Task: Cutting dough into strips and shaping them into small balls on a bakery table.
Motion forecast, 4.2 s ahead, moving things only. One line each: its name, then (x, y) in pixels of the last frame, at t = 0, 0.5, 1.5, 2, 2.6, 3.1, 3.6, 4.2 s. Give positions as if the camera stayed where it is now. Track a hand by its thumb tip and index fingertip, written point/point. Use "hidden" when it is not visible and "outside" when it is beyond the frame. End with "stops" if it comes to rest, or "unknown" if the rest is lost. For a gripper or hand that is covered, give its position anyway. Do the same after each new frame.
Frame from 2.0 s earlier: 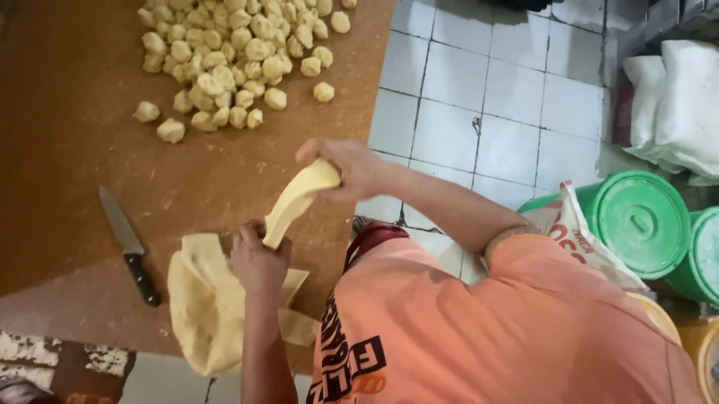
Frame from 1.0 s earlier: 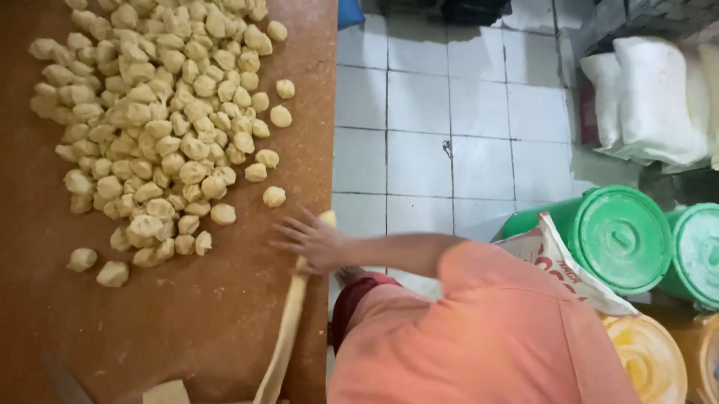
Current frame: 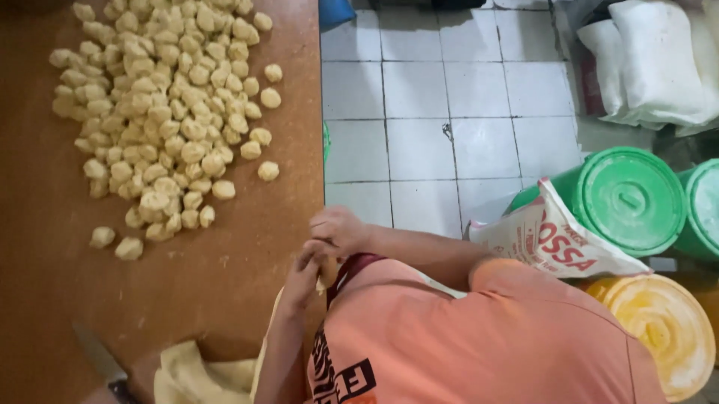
long dough strip: (327, 269) (304, 336) (289, 310) (312, 303) (302, 313) (320, 306) (255, 387) (295, 322)
left hand: (321, 251)/(326, 254) (312, 295)/(301, 289) (288, 313)/(283, 304) (278, 289)/(288, 292) (289, 308)/(280, 289) (328, 295)/(328, 316) (306, 303)/(289, 286) (290, 304)/(296, 300)
right hand: (305, 244)/(320, 243) (259, 320)/(262, 313) (260, 271)/(243, 241) (259, 283)/(272, 283) (260, 286)/(282, 275) (256, 253)/(259, 244) (272, 306)/(278, 305) (259, 321)/(277, 309)

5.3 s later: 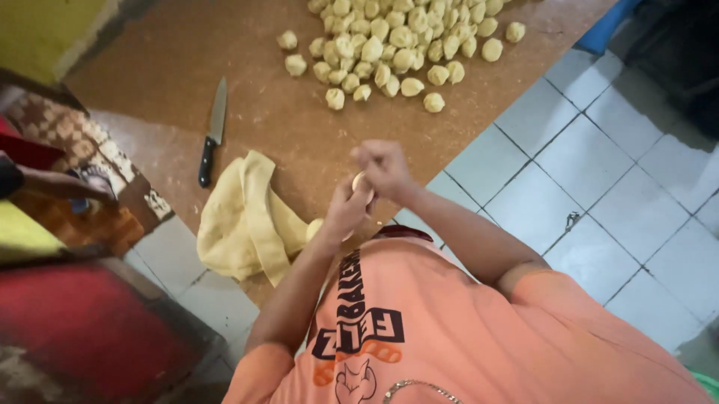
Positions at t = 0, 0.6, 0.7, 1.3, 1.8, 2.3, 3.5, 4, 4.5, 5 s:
long dough strip: (359, 189) (342, 204) (333, 238) (341, 222) (330, 229) (348, 230) (363, 216) (371, 229) (361, 239) (370, 218)
left hand: (366, 180)/(370, 202) (351, 234)/(349, 208) (343, 225)/(344, 213) (344, 214)/(342, 206) (331, 211)/(330, 210) (353, 232)/(358, 214) (366, 233)/(364, 197) (350, 189)/(361, 194) (357, 218)/(359, 197) (380, 214)/(383, 229)
right hand: (357, 161)/(367, 177) (333, 178)/(337, 160) (321, 225)/(332, 212) (330, 162)/(341, 163) (320, 188)/(333, 192) (345, 168)/(346, 153) (371, 153)/(377, 139) (356, 172)/(368, 186) (368, 196)/(374, 190) (373, 172)/(379, 183)

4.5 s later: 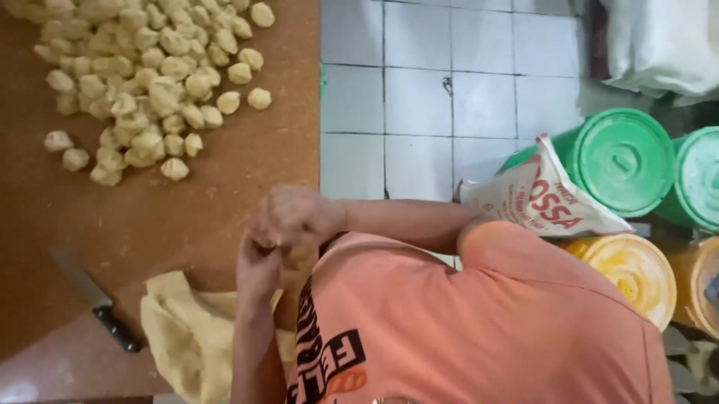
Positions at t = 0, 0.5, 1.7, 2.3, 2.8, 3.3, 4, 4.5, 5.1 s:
long dough strip: (299, 256) (289, 234) (306, 186) (296, 203) (283, 220) (227, 347) hidden hidden hidden
flat dough strip: (202, 325) (202, 325) (202, 325) (202, 325) (202, 325) (191, 337) (228, 318) (264, 237) (271, 207)
left hand: (282, 242)/(268, 223) (293, 223)/(309, 231) (324, 202)/(314, 187) (289, 192)/(301, 198) (306, 225)/(292, 212) (225, 338)/(224, 333) (280, 338)/(255, 341) (272, 292)/(239, 289) (255, 254)/(244, 249)
right hand: (264, 224)/(267, 213) (254, 198)/(270, 200) (276, 173)/(270, 161) (262, 197)/(275, 196) (248, 186)/(240, 177) (200, 324)/(161, 324) (238, 289)/(219, 279) (282, 184)/(265, 157) (275, 162)/(252, 134)

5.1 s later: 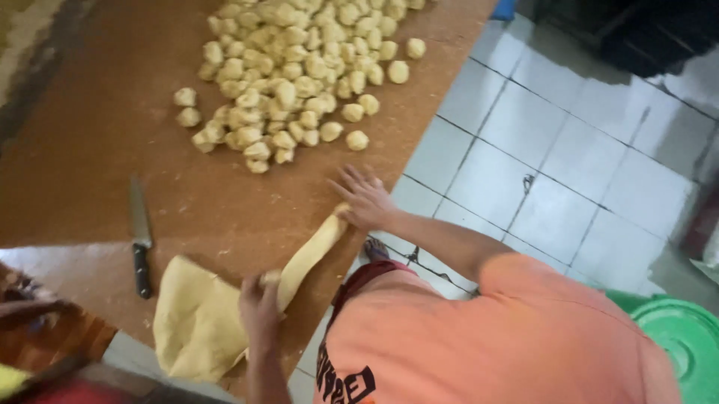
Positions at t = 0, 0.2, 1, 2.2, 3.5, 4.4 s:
flat dough strip: (311, 254) (302, 271) (326, 251) (321, 307) (305, 324) (290, 303)
left hand: (276, 283)/(269, 272) (328, 211)/(322, 208) (329, 232)/(328, 231) (333, 278)/(329, 262) (310, 296)/(318, 288) (306, 295)/(305, 292)
right hand: (336, 215)/(330, 182) (329, 194)/(327, 166) (375, 211)/(377, 214) (312, 285)/(314, 283) (283, 242)/(295, 238) (275, 250)/(274, 246)

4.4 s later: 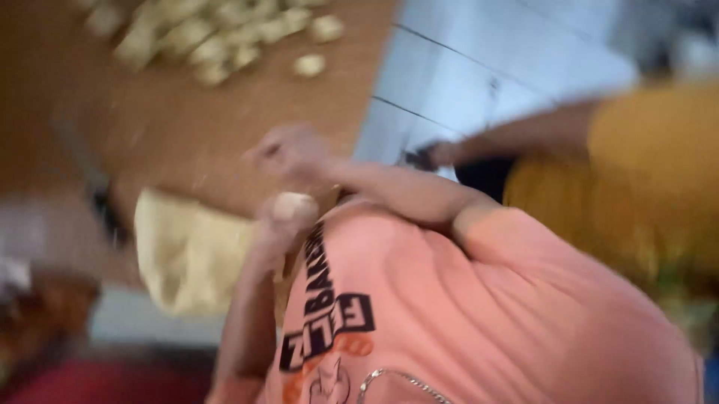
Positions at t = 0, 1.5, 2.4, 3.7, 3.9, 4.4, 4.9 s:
flat dough strip: (291, 211) (277, 264) (302, 216) (319, 193) (322, 212) (293, 183) (310, 204)
left hand: (305, 201)/(303, 200) (286, 178)/(297, 175) (286, 171)/(288, 163) (317, 196)/(304, 165) (309, 193)/(288, 163) (289, 172)/(299, 175) (297, 181)/(283, 157)
right hand: (257, 160)/(255, 158) (263, 189)/(282, 182) (255, 182)/(273, 175) (268, 119)/(264, 108) (305, 202)/(302, 200) (249, 140)/(277, 147) (277, 192)/(285, 187)

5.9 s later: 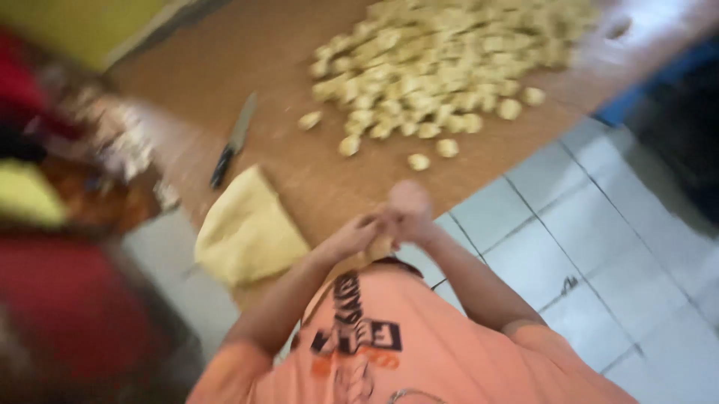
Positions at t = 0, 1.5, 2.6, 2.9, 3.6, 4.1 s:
flat dough strip: (379, 246) (393, 221) (377, 249) (374, 252) (327, 268) (330, 239)
left hand: (391, 216)/(393, 218) (398, 238)/(403, 220) (389, 242)/(390, 234) (378, 229)/(382, 253) (328, 273)/(339, 262) (218, 237)/(199, 225)
right hand: (377, 212)/(390, 224) (407, 187)/(409, 178) (379, 233)/(380, 238) (370, 223)/(375, 236) (331, 247)/(327, 250) (332, 221)/(326, 238)

